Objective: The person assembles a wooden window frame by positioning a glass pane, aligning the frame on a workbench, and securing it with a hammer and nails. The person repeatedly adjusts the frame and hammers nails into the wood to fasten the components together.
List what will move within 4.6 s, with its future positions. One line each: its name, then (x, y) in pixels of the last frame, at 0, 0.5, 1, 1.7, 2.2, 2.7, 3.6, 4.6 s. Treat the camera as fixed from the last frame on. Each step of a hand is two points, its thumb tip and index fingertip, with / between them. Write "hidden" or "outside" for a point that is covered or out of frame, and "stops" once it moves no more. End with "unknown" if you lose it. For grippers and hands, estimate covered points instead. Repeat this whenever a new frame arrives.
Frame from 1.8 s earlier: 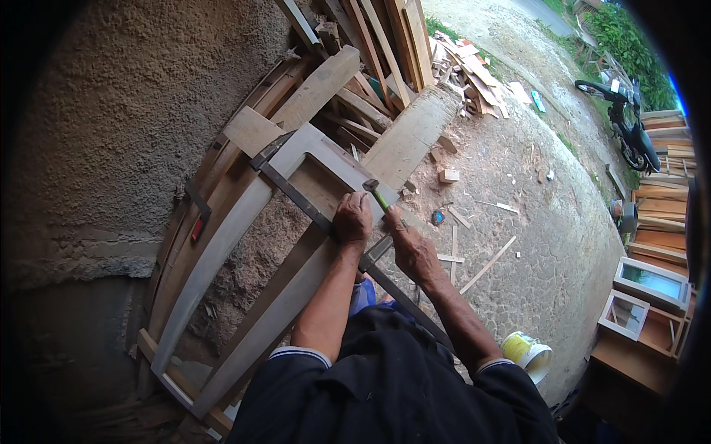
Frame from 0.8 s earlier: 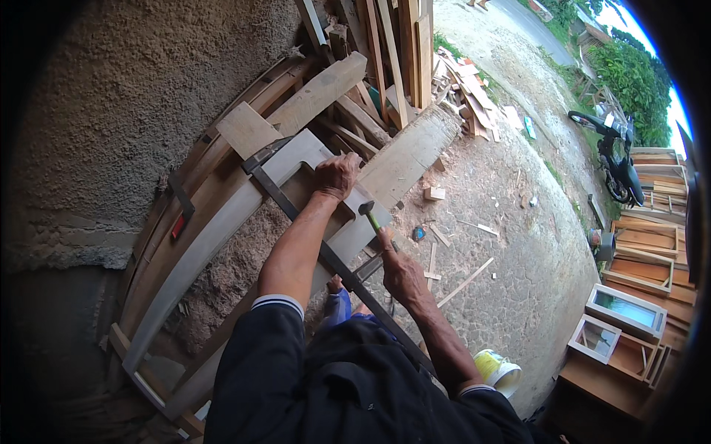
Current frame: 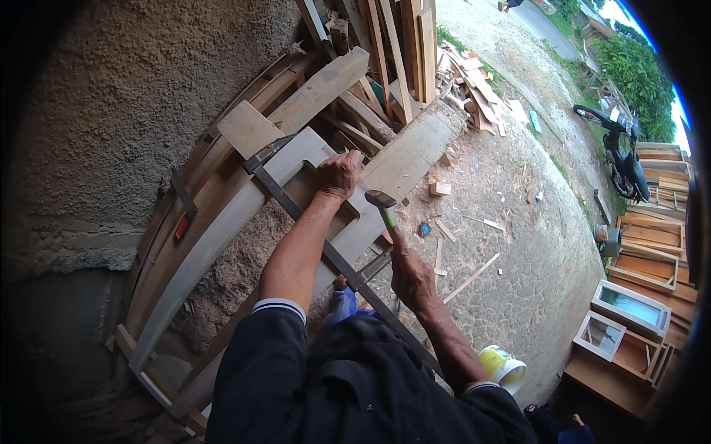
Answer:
green-handled hammer: (390, 223) (379, 226) (404, 206) (385, 199) (391, 193) (381, 184) (392, 222) (395, 226)
left hand: (358, 159)/(356, 159) (359, 157)/(356, 157) (358, 170)/(361, 163) (358, 215)/(355, 196) (335, 209)/(340, 202) (368, 218)/(362, 212) (369, 213)/(367, 211) (367, 159)/(360, 162)
right hand: (398, 259)/(396, 225) (396, 263)/(389, 230) (398, 245)/(395, 220) (369, 233)/(373, 227) (376, 224)/(379, 222) (381, 216)/(385, 212) (405, 262)/(403, 228) (401, 260)/(403, 228)

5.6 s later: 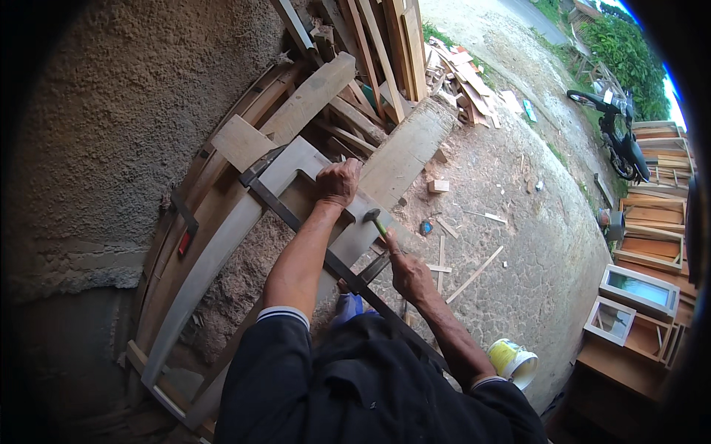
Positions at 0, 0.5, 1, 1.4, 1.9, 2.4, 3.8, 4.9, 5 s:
green-handled hammer: (381, 229) (389, 206) (374, 171) (371, 162) (355, 156) (358, 159) (321, 152) stops
left hand: (359, 165)/(353, 169) (345, 154)/(345, 150) (352, 191)/(356, 173) (317, 178)/(340, 171) (332, 181)/(334, 181) (305, 155)/(305, 155) (295, 148)/(295, 146) (292, 151)/(293, 153) (291, 151)/(293, 153)
right hand: (400, 264)/(392, 231) (398, 248)/(394, 216) (362, 204)/(367, 197) (350, 183)/(349, 185) (339, 176)/(338, 181) (347, 187)/(349, 177) (344, 192)/(333, 155) (340, 195)/(331, 162) (341, 194)/(332, 162)

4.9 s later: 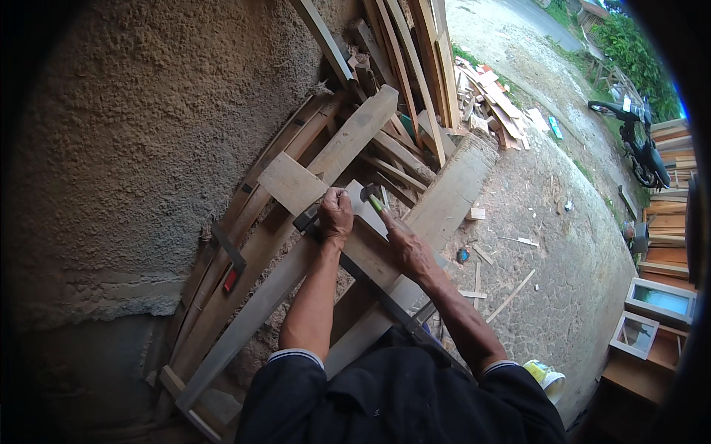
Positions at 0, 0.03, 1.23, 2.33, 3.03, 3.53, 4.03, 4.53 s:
green-handled hammer: (377, 205) (376, 202) (386, 189) (380, 190) (393, 199) (372, 206) (373, 200) (370, 208)
left hand: (343, 193)/(344, 194) (343, 192)/(344, 194) (349, 205)/(348, 193) (362, 214)/(362, 215) (354, 204)/(352, 201) (355, 204)/(355, 203) (337, 195)/(337, 194) (336, 195)/(335, 194)
right hand: (397, 240)/(388, 208) (397, 239)/(389, 208) (380, 227)/(378, 210) (372, 215)/(373, 215) (392, 236)/(389, 212) (400, 245)/(386, 214) (399, 241)/(387, 206) (395, 243)/(383, 208)

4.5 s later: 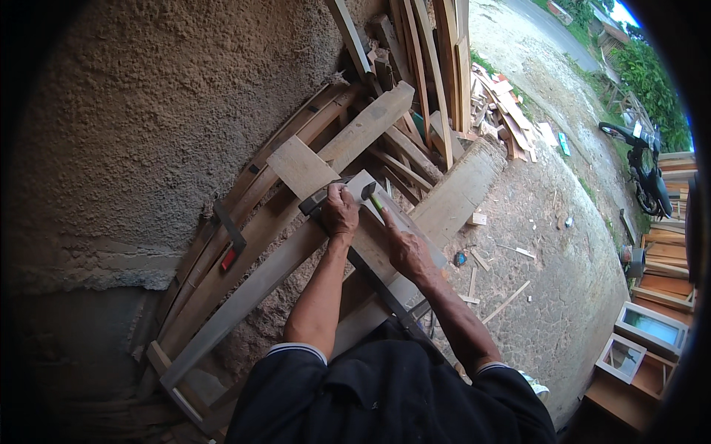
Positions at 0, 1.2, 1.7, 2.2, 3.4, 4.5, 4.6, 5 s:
green-handled hammer: (377, 204) (387, 197) (385, 188) (389, 186) (402, 196) (381, 191) stops
left hand: (343, 188)/(343, 187) (340, 187)/(339, 185) (364, 206)/(359, 190) (366, 211)/(366, 204) (359, 191)/(357, 190) (349, 189)/(349, 186) stops
right hand: (397, 242)/(389, 205) (400, 238)/(392, 203) (368, 219)/(373, 213) (374, 215)/(377, 212) (398, 231)/(395, 211) (401, 233)/(393, 199) stops

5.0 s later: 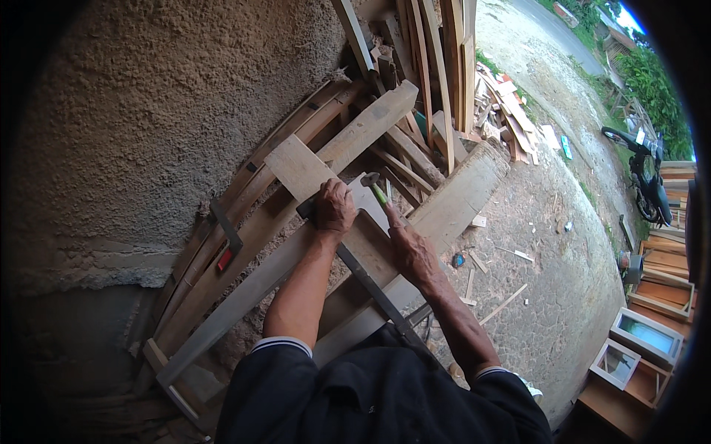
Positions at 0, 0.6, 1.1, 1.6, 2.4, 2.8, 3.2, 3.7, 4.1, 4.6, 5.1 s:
green-handled hammer: (380, 195) (378, 195) (379, 201) (466, 200) (464, 213) stops
long metal bar clamp: (386, 306) (386, 306) (386, 306) (386, 306) (404, 328) (409, 316) (412, 323) (415, 311) (414, 318) (411, 336) (400, 326)
left hand: (349, 192)/(347, 190) (349, 193)/(347, 190) (350, 193)/(348, 191) (352, 191)/(346, 186) (429, 303)/(427, 265) (445, 294)/(434, 247) (452, 280)/(441, 241) (455, 278)/(443, 239) (451, 279)/(440, 241) (410, 319)/(398, 311) (374, 296)/(392, 303)
right hand: (401, 242)/(393, 202) (398, 240)/(390, 201) (398, 242)/(388, 205) (457, 205)/(465, 193) (447, 319)/(428, 305) (445, 304)/(443, 284) (451, 309)/(439, 291) (450, 293)/(456, 274) (449, 304)/(443, 286) (450, 314)/(436, 305) (439, 314)/(435, 299)

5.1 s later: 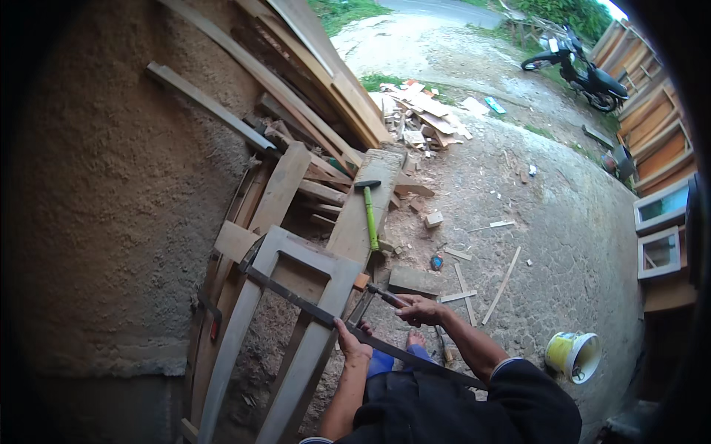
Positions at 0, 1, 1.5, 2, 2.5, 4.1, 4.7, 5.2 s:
long metal bar clamp: (361, 335) (374, 343) (385, 343) (362, 262) (364, 221) (372, 209) stops
long wooden window frame: (234, 336) (234, 336) (234, 336) (234, 336) (251, 325) (247, 374) (266, 369) (164, 360)
left hand: (333, 319)/(355, 320) (327, 302)/(341, 308) (327, 300)/(343, 304) (323, 236)/(346, 235) (325, 345)/(331, 337) (291, 425)/(304, 406) outside outside
right hand: (395, 311)/(389, 300) (390, 309)/(391, 292) (399, 306)/(404, 284) (411, 297)/(420, 286) (376, 231)/(384, 223) (240, 329)/(250, 317) (265, 387)/(269, 370) outside/(178, 409)

